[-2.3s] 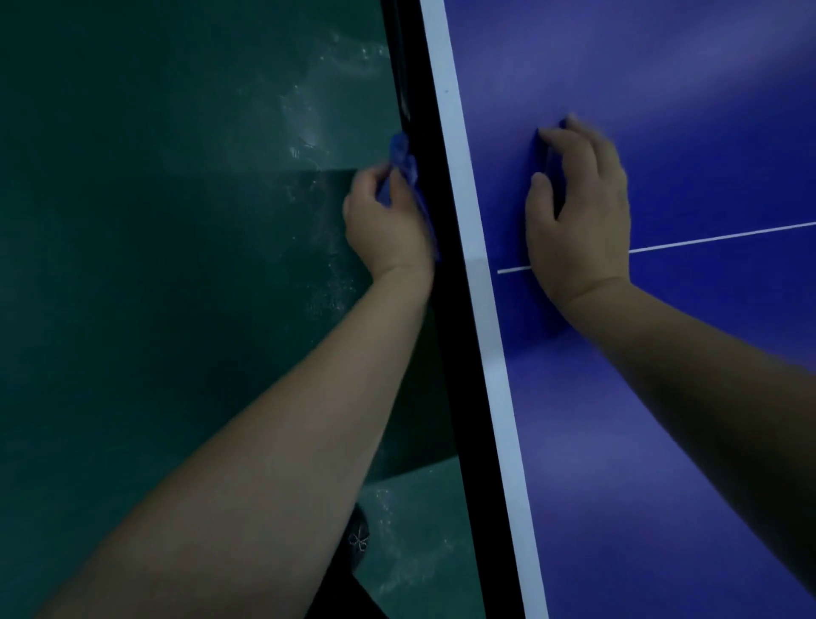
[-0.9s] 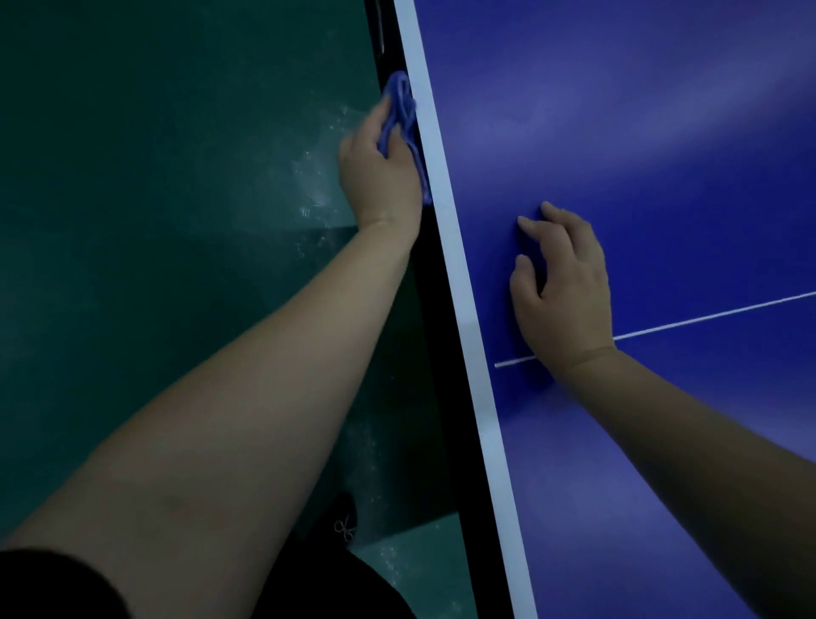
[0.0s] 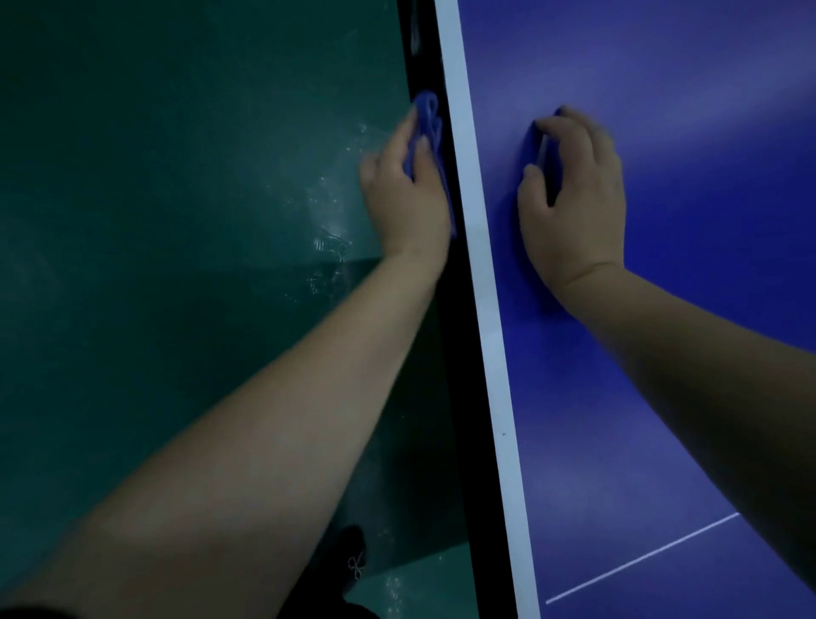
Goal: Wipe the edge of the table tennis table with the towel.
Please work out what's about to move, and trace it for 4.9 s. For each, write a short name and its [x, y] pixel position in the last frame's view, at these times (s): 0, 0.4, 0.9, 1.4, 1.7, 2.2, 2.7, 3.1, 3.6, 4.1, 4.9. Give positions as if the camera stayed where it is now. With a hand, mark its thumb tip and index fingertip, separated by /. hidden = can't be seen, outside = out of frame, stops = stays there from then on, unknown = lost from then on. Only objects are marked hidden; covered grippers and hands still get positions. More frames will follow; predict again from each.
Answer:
blue towel: [427, 140] [446, 152] [445, 121] [431, 90] [418, 121] outside outside outside outside outside outside
left hand: [416, 147]/[408, 119] [429, 153]/[430, 118] [426, 117]/[428, 81] [410, 85]/[412, 50] [406, 118]/[404, 91] outside outside outside outside outside outside
right hand: [539, 165]/[542, 122] [538, 170]/[544, 124] [537, 170]/[543, 125] [543, 163]/[541, 122] [526, 82]/[522, 37] outside outside outside outside outside [616, 25]/outside

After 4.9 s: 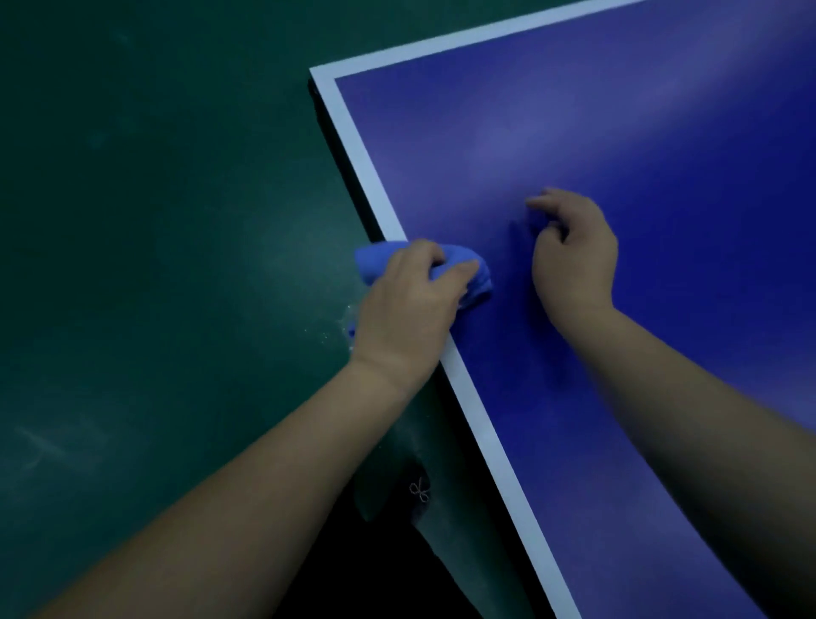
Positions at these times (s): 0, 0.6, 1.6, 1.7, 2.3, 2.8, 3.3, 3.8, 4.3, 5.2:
blue towel: [414, 274] [438, 263] [458, 69] [475, 22] [487, 31] [434, 79] [419, 94] [495, 57] [479, 69] [458, 63]
left hand: [470, 261]/[453, 254] [493, 291]/[498, 264] [489, 109]/[505, 103] [520, 43]/[525, 45] outside [433, 68]/[451, 71] [416, 83]/[433, 89] [493, 42]/[508, 49] [478, 54]/[491, 65] [457, 53]/[478, 55]
right hand: [560, 238]/[530, 204] [582, 290]/[566, 259] [512, 198]/[529, 174] [510, 198]/[527, 174] [523, 62]/[554, 49] [518, 33]/[558, 39] stops

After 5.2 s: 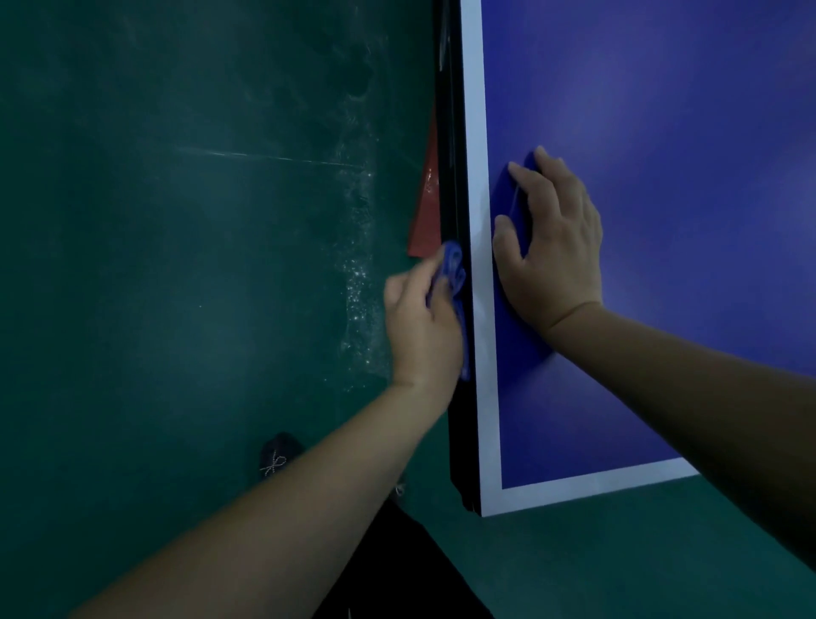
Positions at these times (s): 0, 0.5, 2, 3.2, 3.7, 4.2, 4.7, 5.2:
blue towel: [451, 286] [457, 220] outside outside outside outside outside outside
left hand: [438, 281]/[443, 251] [446, 205]/[451, 183] outside outside outside outside outside outside
right hand: [505, 216]/[518, 165] [516, 211]/[519, 164] outside outside outside outside outside outside

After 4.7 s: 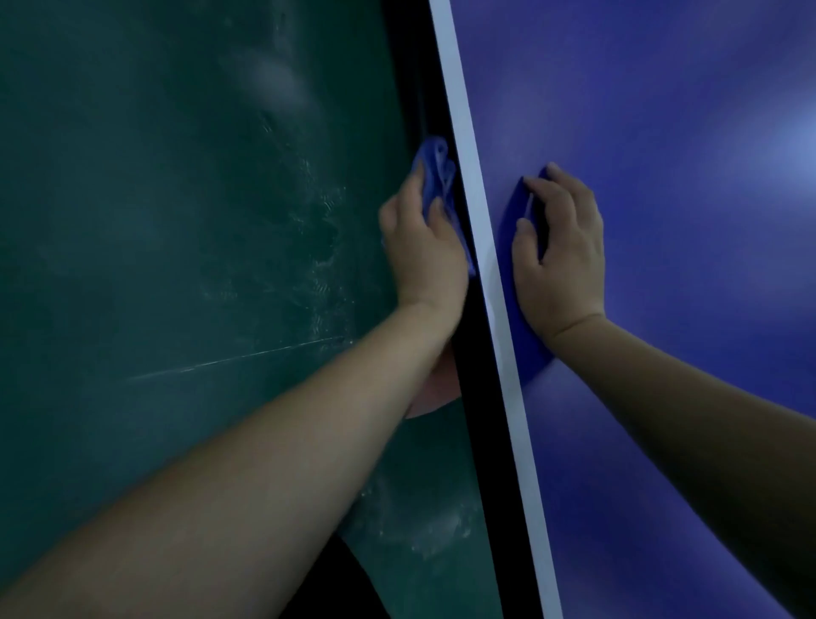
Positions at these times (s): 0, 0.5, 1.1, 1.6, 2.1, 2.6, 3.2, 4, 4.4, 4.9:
blue towel: [440, 191] [433, 159] [414, 69] outside outside outside outside outside outside outside
left hand: [432, 204]/[419, 166] [421, 173]/[408, 133] [411, 81]/[401, 29] outside outside outside outside outside outside outside
right hand: [528, 220]/[532, 179] [514, 170]/[514, 131] outside outside outside outside outside outside outside outside

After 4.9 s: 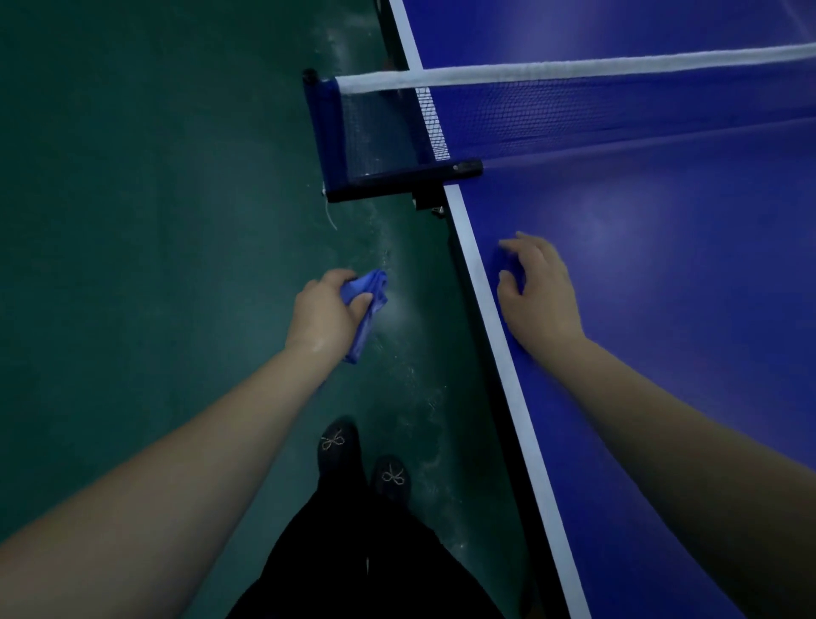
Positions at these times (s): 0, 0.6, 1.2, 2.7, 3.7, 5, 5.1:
blue towel: [363, 306] [165, 381] outside [291, 33] [409, 124] [389, 50] [385, 25]
left hand: [364, 291]/[353, 275] [169, 370]/[164, 338] outside [300, 16]/[294, 19] [403, 119]/[403, 122] [384, 37]/[384, 46] [381, 15]/[378, 21]
right hand: [508, 271]/[504, 241] [342, 347]/[335, 309] [142, 222]/[140, 192] [420, 24]/[430, 4] [426, 15]/outside stops

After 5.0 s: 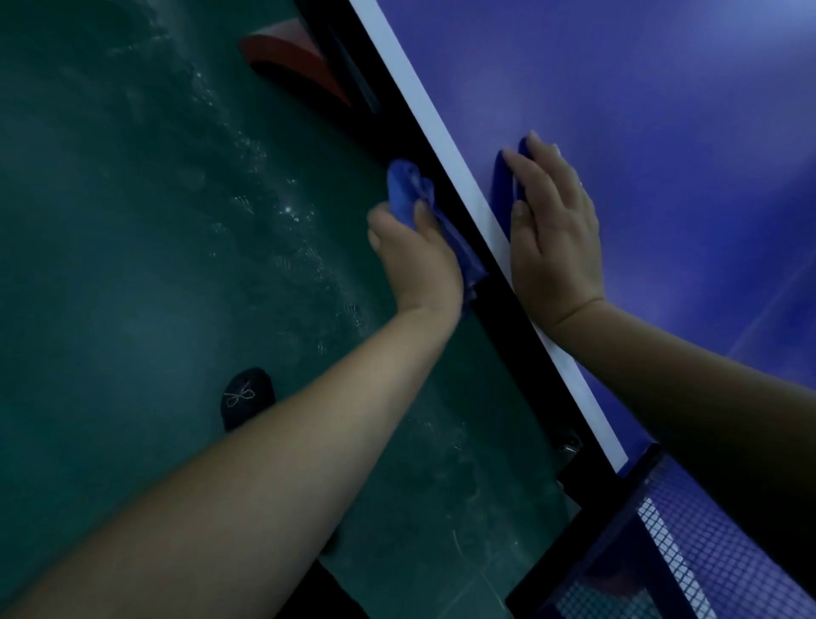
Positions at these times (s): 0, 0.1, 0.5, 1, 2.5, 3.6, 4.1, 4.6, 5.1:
blue towel: [427, 223] [419, 192] [400, 165] [344, 58] outside outside outside outside outside
left hand: [416, 205]/[410, 210] [407, 175]/[401, 183] [393, 146]/[389, 160] [335, 50]/[330, 60] outside outside outside outside outside
right hand: [526, 203]/[516, 150] [527, 205]/[517, 151] [526, 192]/[513, 150] outside outside outside outside outside outside

